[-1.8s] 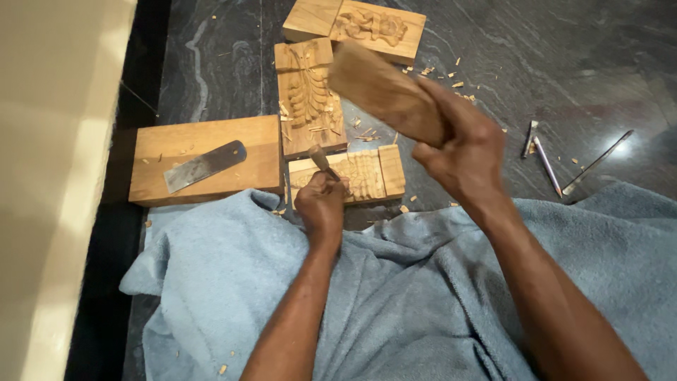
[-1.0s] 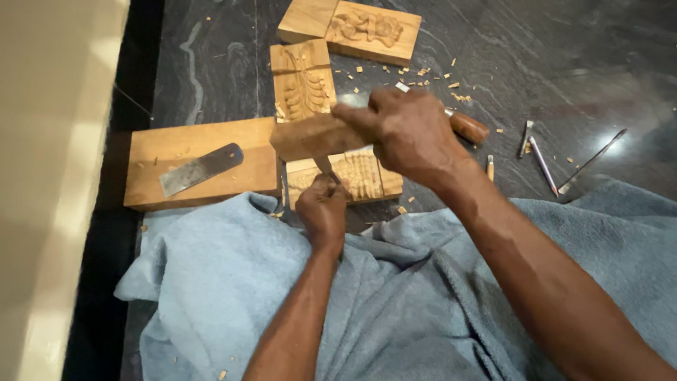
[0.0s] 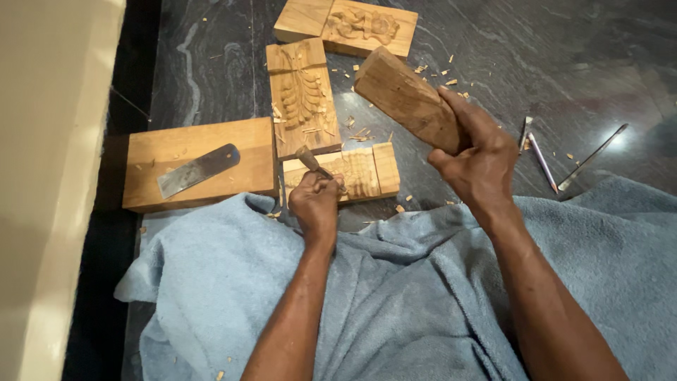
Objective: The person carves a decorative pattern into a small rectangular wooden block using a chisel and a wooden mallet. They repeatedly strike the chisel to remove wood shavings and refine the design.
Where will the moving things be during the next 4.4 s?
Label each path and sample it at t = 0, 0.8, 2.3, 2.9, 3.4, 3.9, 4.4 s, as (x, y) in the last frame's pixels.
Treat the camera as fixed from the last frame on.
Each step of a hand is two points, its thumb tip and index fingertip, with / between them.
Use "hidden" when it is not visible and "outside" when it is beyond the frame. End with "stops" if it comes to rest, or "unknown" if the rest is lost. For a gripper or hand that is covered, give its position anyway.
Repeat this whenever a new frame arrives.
wooden block mallet: (415, 103) (329, 109) (336, 105) (432, 92) (418, 97) (346, 114) (351, 114)
right hand: (437, 148)/(445, 89) (373, 125)/(346, 82) (381, 128)/(352, 91) (444, 145)/(463, 82) (438, 146)/(451, 83) (392, 123)/(371, 83) (393, 141)/(372, 93)

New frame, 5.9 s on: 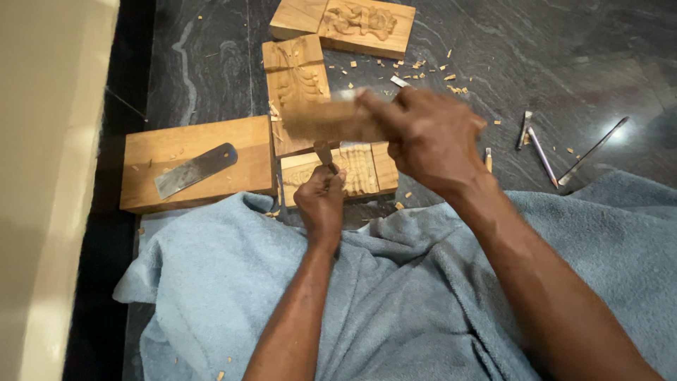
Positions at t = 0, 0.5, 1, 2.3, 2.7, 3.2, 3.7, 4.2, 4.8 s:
wooden block mallet: (347, 121) (352, 127) (412, 82) (432, 129) (420, 164) (423, 166) stops
small carving chisel with worn wooden handle: (330, 165) (335, 166) (326, 165) (301, 164) (299, 161) (299, 156) (307, 163) (297, 171) (309, 160)
left hand: (341, 174)/(344, 175) (339, 176)/(341, 174) (341, 174)/(340, 172) (322, 164)/(316, 165) (322, 165)/(317, 159) (321, 166)/(320, 160) (327, 169)/(326, 168) (314, 174)/(313, 174) (328, 168)/(327, 167)
right hand: (390, 126)/(367, 90) (397, 145)/(375, 100) (432, 132)/(448, 67) (448, 176)/(455, 124) (427, 201)/(429, 179) (422, 202)/(440, 187) (424, 208)/(441, 187) stops

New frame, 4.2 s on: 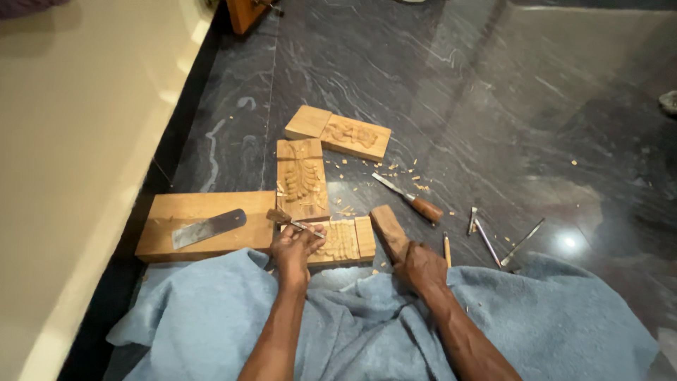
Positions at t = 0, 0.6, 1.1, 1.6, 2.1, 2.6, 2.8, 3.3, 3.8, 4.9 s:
wooden block mallet: (394, 237) (396, 236) (397, 240) (394, 237) (412, 222) (404, 180) (353, 191) (344, 197) (383, 191) (376, 166)
small carving chisel with worn wooden handle: (295, 223) (305, 217) (318, 220) (327, 221) (327, 222) (331, 222) (331, 222) (331, 224) (319, 220) (324, 223)
left hand: (309, 227)/(308, 227) (320, 225)/(319, 225) (329, 232)/(329, 229) (337, 232)/(335, 230) (337, 234)/(336, 233) (338, 233)/(334, 233) (338, 231)/(333, 232) (337, 231)/(333, 230) (327, 229)/(327, 227) (332, 232)/(331, 231)
right hand: (400, 262)/(412, 251) (401, 266)/(412, 248) (392, 263)/(406, 253) (389, 263)/(404, 250) (397, 244)/(411, 224) (398, 221)/(424, 178) (383, 215)/(372, 174) (381, 206)/(355, 175) (397, 230)/(404, 180) (392, 209)/(400, 157)

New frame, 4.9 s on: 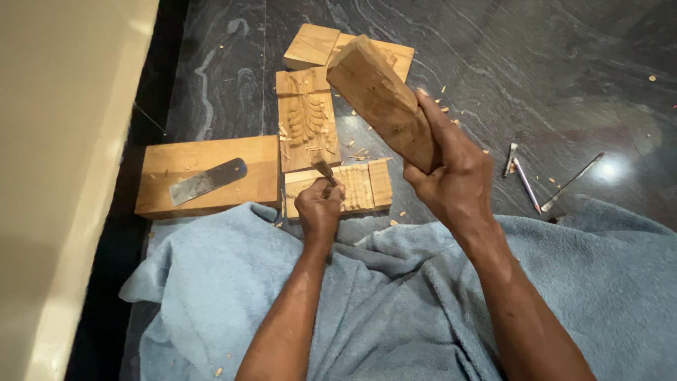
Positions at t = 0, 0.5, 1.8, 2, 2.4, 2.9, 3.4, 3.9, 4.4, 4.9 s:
wooden block mallet: (388, 108) (348, 152) (350, 150) (350, 137) (398, 120) (402, 117) (384, 114) (345, 156) (401, 119) (361, 125)
small carving chisel with worn wooden handle: (330, 178) (335, 179) (336, 179) (338, 179) (314, 182) (325, 182) (329, 181) (336, 184) (329, 181) (336, 182)
right hand: (410, 162)/(421, 92) (392, 164)/(364, 121) (391, 169)/(371, 119) (387, 178)/(374, 123) (417, 171)/(428, 108) (419, 167)/(431, 105) (409, 165)/(416, 101) (386, 179)/(365, 133) (425, 169)/(431, 106) (399, 164)/(381, 112)

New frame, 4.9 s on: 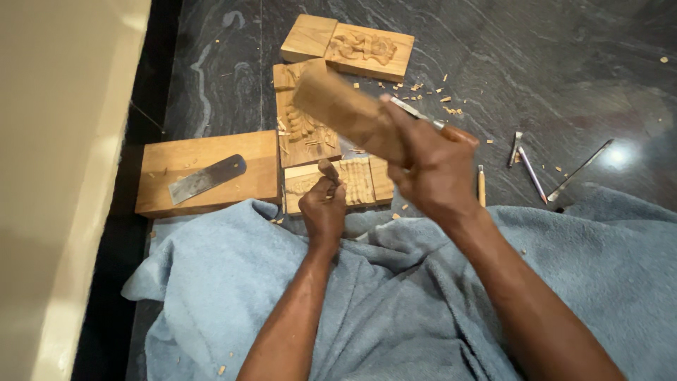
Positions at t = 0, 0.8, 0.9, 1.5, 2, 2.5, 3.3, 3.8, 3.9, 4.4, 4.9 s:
wooden block mallet: (358, 119) (423, 173) (420, 174) (417, 183) stops
small carving chisel with worn wooden handle: (334, 178) (305, 178) (306, 180) (382, 201) (364, 200) (355, 199) (355, 194) stops
left hand: (343, 186)/(340, 182) (305, 172)/(305, 165) (306, 167)/(308, 159) (371, 203)/(374, 195) (358, 211)/(306, 169) (357, 203)/(307, 171) (350, 204)/(309, 172) (352, 196)/(306, 167) (353, 196)/(306, 168) stops
right hand: (397, 158)/(378, 105) (427, 207)/(440, 171) (422, 210)/(434, 178) (394, 222)/(388, 177) (373, 221)/(361, 194) (369, 223)/(357, 197) (370, 208)/(355, 193) stops

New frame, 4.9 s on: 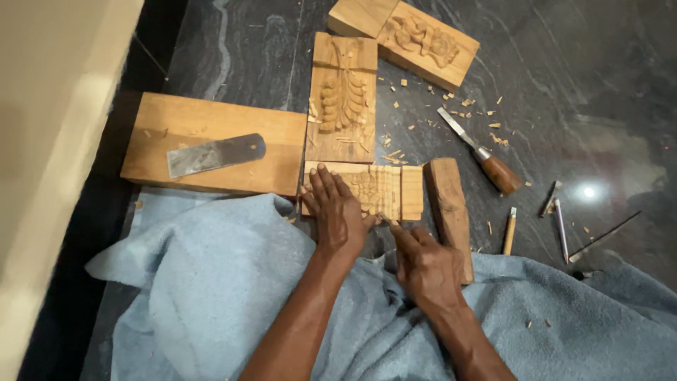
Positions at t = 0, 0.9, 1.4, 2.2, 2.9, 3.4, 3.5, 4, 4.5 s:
small carving chisel with worn wooden handle: (390, 222) (380, 222) (384, 220) (389, 218) (407, 208) (392, 219) stops
left hand: (377, 219)/(331, 172) (377, 216)/(332, 172) (379, 213)/(335, 172) (379, 218)/(333, 174) (376, 218)/(333, 174) (375, 215)/(335, 174) (376, 217)/(335, 173) (376, 216)/(345, 170) (375, 221)/(345, 174)
right hand: (399, 243)/(391, 226) (390, 245)/(382, 230) (397, 244)/(388, 221) (404, 239)/(394, 222) (414, 221)/(405, 207) (406, 236)/(395, 221) (407, 235)/(394, 220) (404, 234)/(395, 224) (411, 225)/(397, 217)

